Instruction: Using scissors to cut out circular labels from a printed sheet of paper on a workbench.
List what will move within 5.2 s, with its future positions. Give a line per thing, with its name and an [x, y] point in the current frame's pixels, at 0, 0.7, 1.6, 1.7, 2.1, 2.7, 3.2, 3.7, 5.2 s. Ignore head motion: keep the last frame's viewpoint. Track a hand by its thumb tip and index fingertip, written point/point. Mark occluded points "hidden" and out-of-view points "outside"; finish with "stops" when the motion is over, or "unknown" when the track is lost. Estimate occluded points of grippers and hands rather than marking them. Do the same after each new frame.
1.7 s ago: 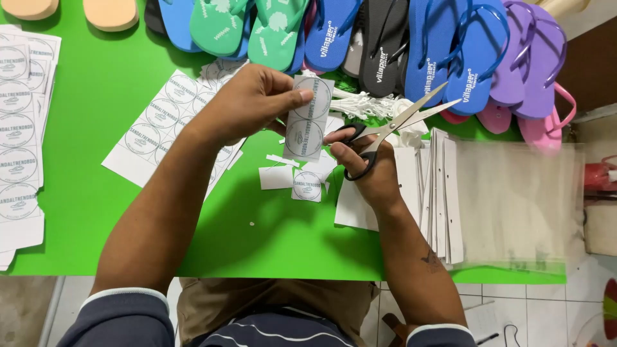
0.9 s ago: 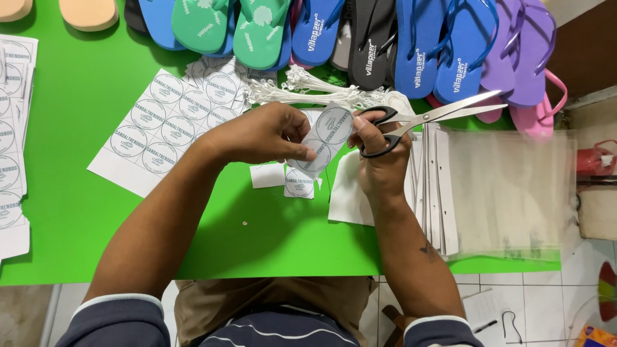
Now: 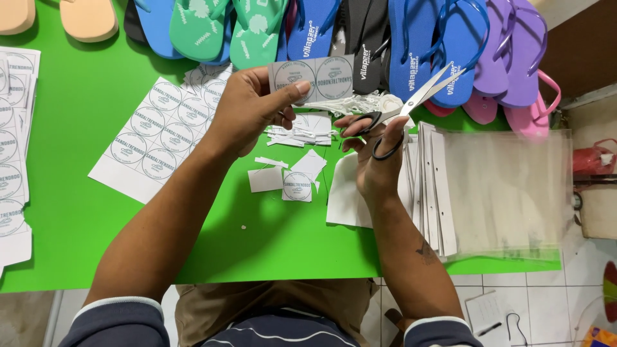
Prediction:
black-handled scissors: [403, 110] [327, 135] stops
square paper label with round logo: [334, 78] [322, 45] [345, 81] [345, 81] [344, 82] [345, 85] [346, 84] [344, 83] [339, 79]
square paper label with round logo: [293, 82] [273, 52] [301, 84] stops
left hand: [307, 86]/[302, 86] [290, 58]/[284, 63] [315, 89]/[316, 83] [315, 89]/[316, 82] [315, 88]/[316, 83] [316, 91]/[318, 84] [317, 90]/[317, 84] [316, 89]/[315, 84] [317, 86]/[315, 79]
right hand: [407, 118]/[348, 132] [318, 169]/[307, 175] [313, 167]/[308, 180] [312, 167]/[309, 180] [312, 167]/[309, 182] [311, 166]/[310, 183] [311, 163]/[310, 181] [310, 162]/[311, 182] [305, 159]/[313, 184]

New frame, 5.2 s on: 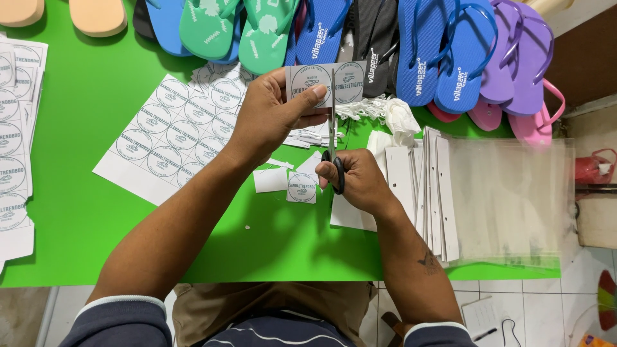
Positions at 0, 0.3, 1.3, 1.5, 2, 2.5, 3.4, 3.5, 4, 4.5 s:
black-handled scissors: [332, 141] [328, 142] [329, 142] [329, 143] [328, 141] [323, 142] [326, 137] [354, 125] [427, 126] [434, 122]
square paper label with round logo: [349, 82] [343, 84] [348, 90] [348, 91] [344, 87] [338, 90] [299, 44] [308, 49] [345, 115] [355, 107]
square paper label with round logo: [309, 86] [303, 89] [302, 94] [303, 94] [302, 94] [298, 96] [253, 61] [261, 65] [308, 110] [300, 106]
left hand: [328, 88]/[325, 81] [322, 80]/[317, 83] [321, 82]/[309, 90] [322, 82]/[310, 90] [321, 82]/[309, 89] [331, 91]/[310, 79] [287, 54]/[263, 36] [296, 59]/[275, 40] [336, 117]/[326, 100] [315, 108]/[316, 74]
right hand: [312, 161]/[318, 186] [310, 165]/[317, 187] [313, 169]/[318, 187] [314, 169]/[318, 186] [313, 167]/[318, 186] [304, 166]/[314, 189] [308, 168]/[319, 184] [339, 149]/[323, 163] [360, 128]/[384, 123] [370, 121]/[396, 123]

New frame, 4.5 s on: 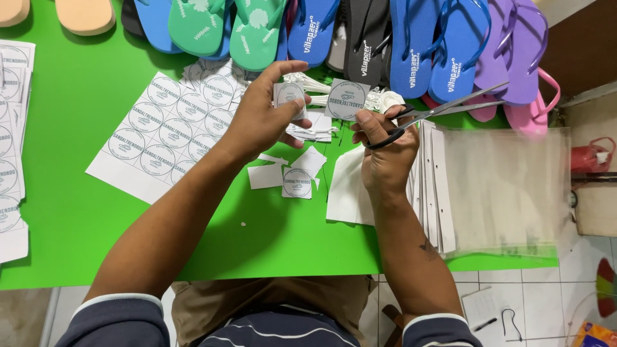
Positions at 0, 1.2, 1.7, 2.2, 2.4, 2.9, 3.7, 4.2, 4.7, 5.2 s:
black-handled scissors: [426, 114] [416, 116] [405, 117] [412, 119] [400, 117] [405, 118] [329, 133] stops
square paper label with round logo: [347, 100] [337, 105] [323, 115] [317, 99] [313, 93] [327, 109] [311, 74] stops
square paper label with round logo: [289, 100] [297, 133] [271, 180] stops
left hand: [306, 102]/[307, 67] [310, 126]/[309, 109] [322, 136]/[307, 108] [318, 111]/[317, 107] [317, 105]/[315, 101] [326, 121]/[323, 116] [319, 86]/[313, 89] stops
right hand: [362, 114]/[389, 115] [352, 116]/[377, 115] [339, 121]/[366, 116] [358, 114]/[360, 110] [356, 118]/[345, 114] [341, 128]/[343, 127] [320, 165]/[308, 175] [317, 164]/[308, 179] stops

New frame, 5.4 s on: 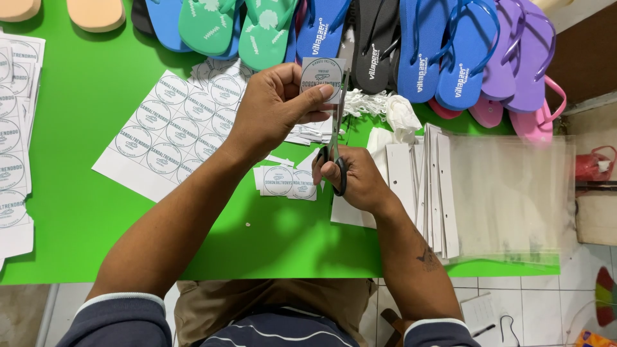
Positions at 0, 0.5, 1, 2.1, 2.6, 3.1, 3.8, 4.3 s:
black-handled scissors: [335, 138] [334, 138] [333, 137] [333, 137] [360, 122] [394, 123] [411, 125] [347, 125]
square paper label with round logo: [323, 80] [321, 79] [320, 79] [320, 77] [319, 75] [330, 92] [340, 121] [319, 84]
left hand: [329, 91]/[320, 93] [330, 90]/[318, 93] [329, 90]/[315, 95] [328, 87]/[324, 87] [332, 84]/[323, 88] [340, 99]/[335, 94] [343, 125]/[336, 125] [328, 79]/[319, 88]
right hand: [323, 165]/[315, 183] [322, 164]/[316, 183] [319, 163]/[317, 183] [317, 161]/[318, 183] [343, 144]/[316, 156] [338, 135]/[335, 139] [351, 129]/[354, 135] [332, 149]/[314, 161]

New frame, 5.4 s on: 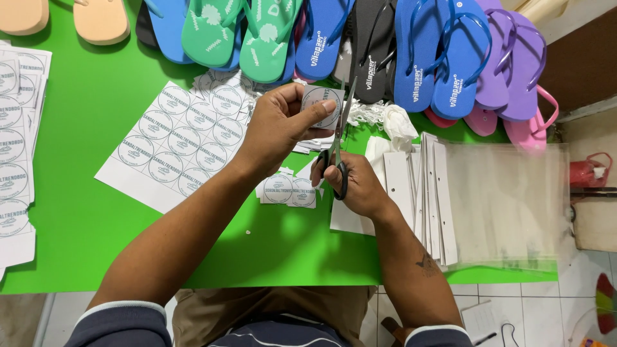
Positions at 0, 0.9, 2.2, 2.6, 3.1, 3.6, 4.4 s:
black-handled scissors: [336, 143] [336, 140] [364, 121] [375, 124] [361, 128] [305, 169] [421, 125]
square paper label with round logo: [322, 108] [312, 98] hidden [220, 98] stops
square paper label with round logo: [279, 189] [279, 189] [279, 189] [276, 189] [274, 189] [242, 113] [321, 91]
square paper label with round logo: [304, 193] [304, 193] [304, 193] [304, 193] [304, 193] [301, 193] [303, 166]
left hand: [335, 102]/[328, 104] [324, 92]/[317, 95] [248, 112]/[245, 106] [267, 202]/[274, 182] [265, 183]/[268, 173] [233, 108]/[230, 107] [309, 77]/[310, 69]
right hand: [322, 163]/[311, 182] [320, 163]/[308, 179] [343, 148]/[321, 160] [359, 135]/[329, 151] [320, 148]/[329, 154] [302, 205]/[330, 161] [385, 125]/[364, 125]

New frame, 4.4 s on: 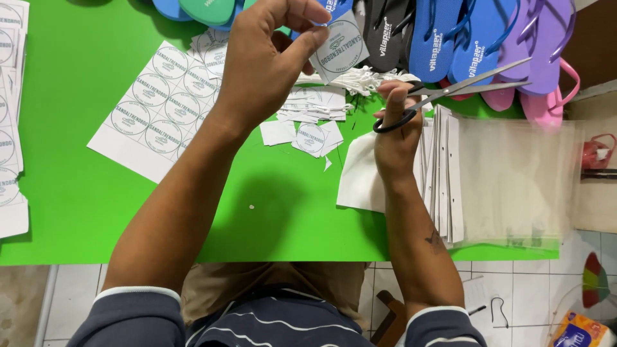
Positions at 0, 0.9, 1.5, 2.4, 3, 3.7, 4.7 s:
black-handled scissors: [442, 93] [452, 16] [478, 11] [455, 21] [471, 20] [447, 8] [345, 61]
square paper label with round logo: [339, 46] [352, 46] [380, 27] [360, 58] [378, 21] outside outside
left hand: [323, 32]/[325, 23] [340, 13]/outside [369, 26]/[355, 37] [375, 45]/[358, 10] [368, 24]/[348, 34] [365, 17]/[356, 22] outside/[303, 6]
right hand: [403, 92]/[378, 92] [363, 53]/[373, 50] [449, 8]/[402, 60] [369, 61]/[375, 67] [382, 41]/[381, 51] [383, 36]/[360, 66] [336, 97]/[323, 117]

